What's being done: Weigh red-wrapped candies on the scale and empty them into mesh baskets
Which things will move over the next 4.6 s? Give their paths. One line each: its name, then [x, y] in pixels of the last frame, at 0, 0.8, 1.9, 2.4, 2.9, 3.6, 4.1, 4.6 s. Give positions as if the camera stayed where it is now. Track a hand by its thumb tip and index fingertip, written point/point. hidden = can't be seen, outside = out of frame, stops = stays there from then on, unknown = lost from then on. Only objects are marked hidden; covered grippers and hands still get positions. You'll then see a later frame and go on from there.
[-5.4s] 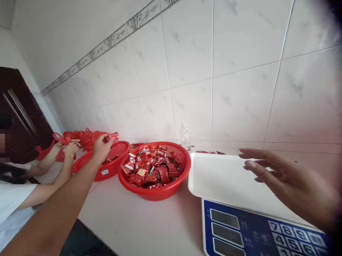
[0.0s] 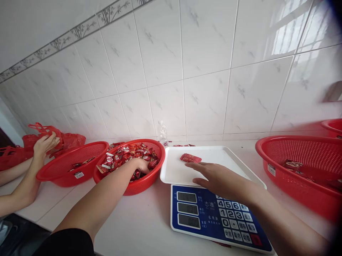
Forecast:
yellow and white candy packet: hidden [143, 155] [185, 169] stops
orange-red candy packet: hidden hidden hidden hidden hidden [148, 144] [180, 159] [181, 158]
left hand: [149, 178]/[152, 172] [142, 159]/[141, 156] [158, 153]/[156, 153] [157, 170]/[158, 164] [153, 168]/[153, 163] [152, 148]/[149, 148] [185, 156]/[183, 154] [187, 162]/[183, 153]
right hand: [196, 180]/[184, 163] [197, 178]/[184, 160] [202, 172]/[192, 157] [203, 174]/[188, 155] [202, 175]/[189, 157] [202, 174]/[189, 155] [202, 173]/[193, 159] [198, 171]/[190, 159]

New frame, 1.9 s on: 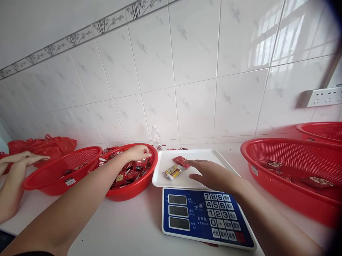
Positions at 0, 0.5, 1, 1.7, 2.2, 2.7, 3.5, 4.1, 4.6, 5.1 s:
orange-red candy packet: hidden hidden hidden [141, 148] [172, 162] [174, 161] [169, 161] stops
left hand: [150, 157]/[149, 158] [150, 174]/[151, 168] [146, 173]/[146, 167] [145, 152]/[142, 153] [176, 160]/[174, 158] [178, 165]/[174, 157] [151, 172]/[150, 171] [149, 177]/[154, 170] [147, 176]/[153, 172] [153, 151]/[151, 149]
right hand: [191, 174]/[182, 160] [192, 176]/[179, 159] [191, 178]/[179, 160] [191, 177]/[179, 158] [191, 175]/[183, 163] [187, 174]/[180, 163] [188, 175]/[182, 163] [188, 177]/[181, 165] [189, 177]/[181, 164] [175, 178]/[171, 176]

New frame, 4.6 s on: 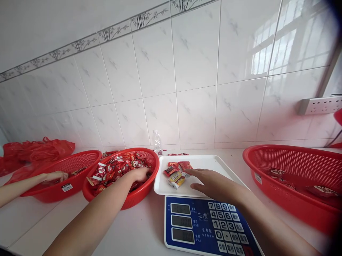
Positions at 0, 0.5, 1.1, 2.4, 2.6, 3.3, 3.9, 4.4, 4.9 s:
yellow and white candy packet: [178, 178] [176, 180] [185, 182] [187, 181] [187, 181] [188, 181] [189, 180] [190, 179] [191, 177]
dark red patterned candy: hidden [149, 155] [179, 171] [178, 174] stops
small red candy: hidden hidden hidden hidden [148, 169] [168, 168] [177, 182] stops
left hand: [147, 182]/[154, 178] [154, 156]/[152, 154] [183, 172]/[182, 163] [148, 180]/[148, 177] [145, 175]/[146, 173] [172, 173]/[173, 165] [170, 171]/[173, 164] [172, 178]/[176, 168] [172, 179]/[176, 170]
right hand: [192, 185]/[184, 170] [178, 186]/[174, 184] [191, 182]/[184, 179] [192, 183]/[180, 171] [193, 183]/[180, 169] [194, 184]/[183, 172] [196, 179]/[182, 175] [182, 184]/[175, 176] [194, 182]/[181, 177]

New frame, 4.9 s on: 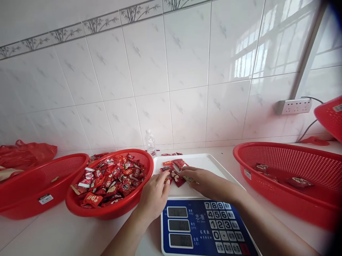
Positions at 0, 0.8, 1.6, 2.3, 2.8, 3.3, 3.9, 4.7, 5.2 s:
yellow and white candy packet: [188, 178] [183, 182] [183, 182] hidden hidden [192, 176] [173, 160] [167, 185] [166, 182]
dark red patterned candy: [174, 174] [174, 174] [174, 174] [174, 174] [174, 174] [174, 174] [174, 174] [180, 169] [176, 174]
left hand: [168, 181]/[172, 172] [160, 176]/[158, 161] [148, 172]/[144, 157] [150, 174]/[145, 158] [151, 174]/[148, 158] [158, 177]/[154, 160] [160, 177]/[157, 160] [168, 186]/[172, 179] [163, 185]/[170, 174]
right hand: [191, 183]/[177, 179] [176, 164]/[173, 163] [159, 178]/[160, 173] [160, 190]/[158, 171] [176, 186]/[167, 170] [194, 182]/[185, 169] [173, 162]/[170, 153] [181, 171]/[174, 167] [178, 190]/[166, 170]

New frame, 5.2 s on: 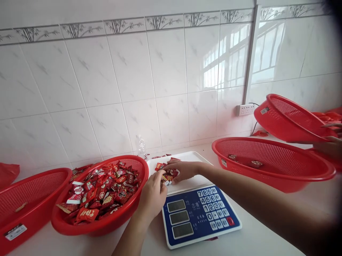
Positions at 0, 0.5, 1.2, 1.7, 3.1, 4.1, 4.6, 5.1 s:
yellow and white candy packet: [166, 179] [169, 180] [170, 180] [170, 179] [162, 158] [249, 166] hidden hidden
dark red patterned candy: [172, 172] [168, 166] [163, 158] [165, 158] hidden hidden hidden hidden
small red candy: hidden hidden [177, 169] [184, 176] [184, 176] [184, 176] hidden hidden
left hand: [162, 184]/[167, 173] [167, 182]/[172, 174] [165, 182]/[171, 178] [165, 180]/[169, 176] [156, 180]/[155, 166] [158, 180]/[157, 168] [156, 180]/[155, 166] [159, 182]/[160, 168]
right hand: [176, 186]/[162, 170] [162, 168]/[161, 160] [161, 157]/[162, 157] [163, 150]/[163, 152] [160, 165]/[161, 157] [229, 148]/[230, 146] [157, 179]/[154, 167] [166, 158]/[173, 163]

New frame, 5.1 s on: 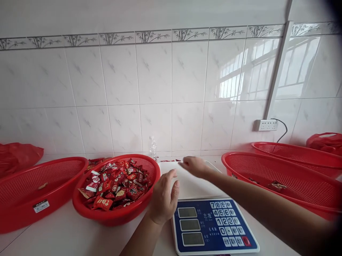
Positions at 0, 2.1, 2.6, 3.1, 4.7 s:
left hand: [176, 183]/[177, 170] [146, 186]/[145, 177] [148, 188]/[144, 183] [147, 182]/[151, 179] unknown
right hand: [179, 162]/[186, 168] [204, 175]/[193, 164] [200, 179]/[190, 168] [199, 179]/[189, 168] [200, 182]/[186, 173]

